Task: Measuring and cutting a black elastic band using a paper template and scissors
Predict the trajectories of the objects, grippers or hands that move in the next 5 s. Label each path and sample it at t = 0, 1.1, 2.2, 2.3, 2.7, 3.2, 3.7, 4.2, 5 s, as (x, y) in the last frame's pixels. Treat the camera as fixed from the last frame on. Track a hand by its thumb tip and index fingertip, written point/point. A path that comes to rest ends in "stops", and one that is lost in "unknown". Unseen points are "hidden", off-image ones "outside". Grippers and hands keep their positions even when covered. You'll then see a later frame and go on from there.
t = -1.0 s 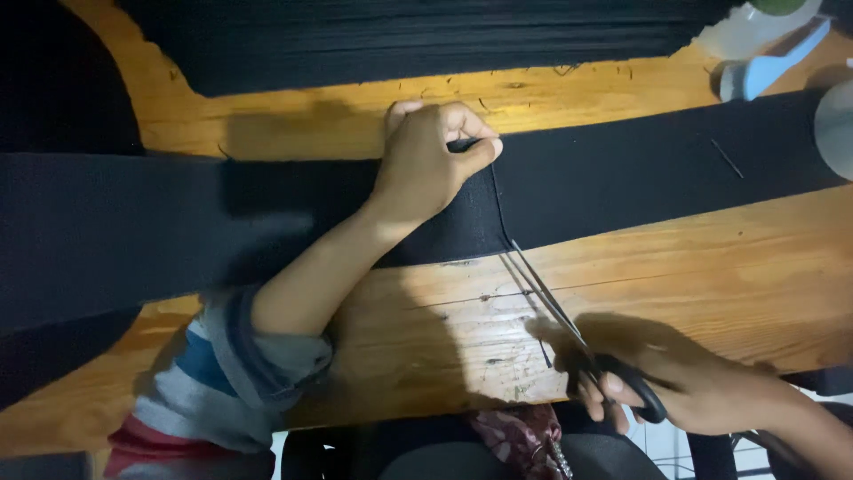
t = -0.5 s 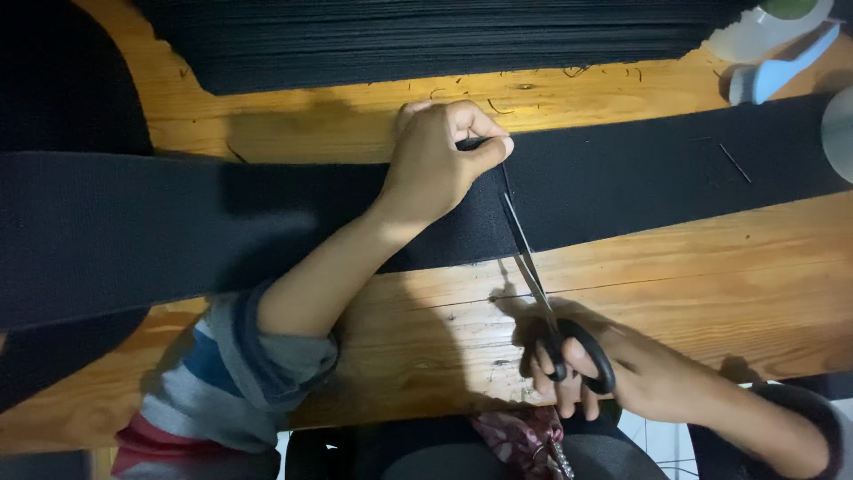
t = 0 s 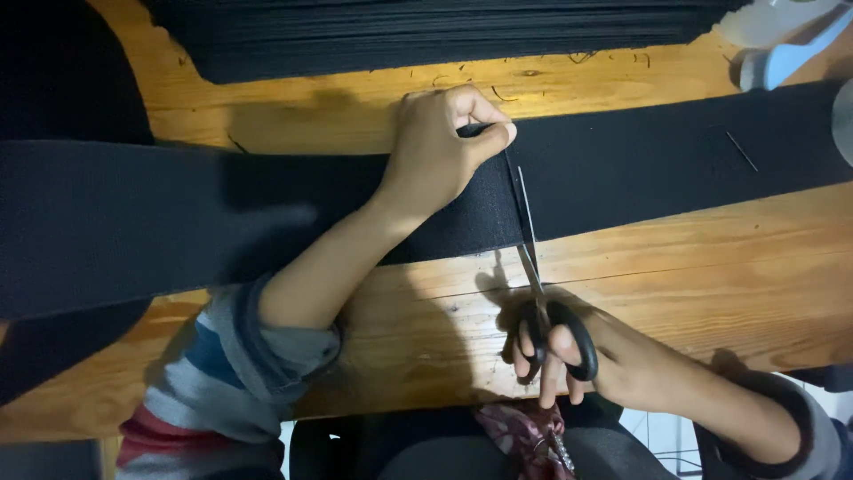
right hand: (560, 333)/(524, 370) (585, 325)/(531, 353) (546, 362)/(525, 357) (550, 362)/(525, 355) (589, 334)/(531, 358) (584, 325)/(531, 354) (581, 323)/(531, 354) (574, 320)/(534, 352) (571, 320)/(535, 353)

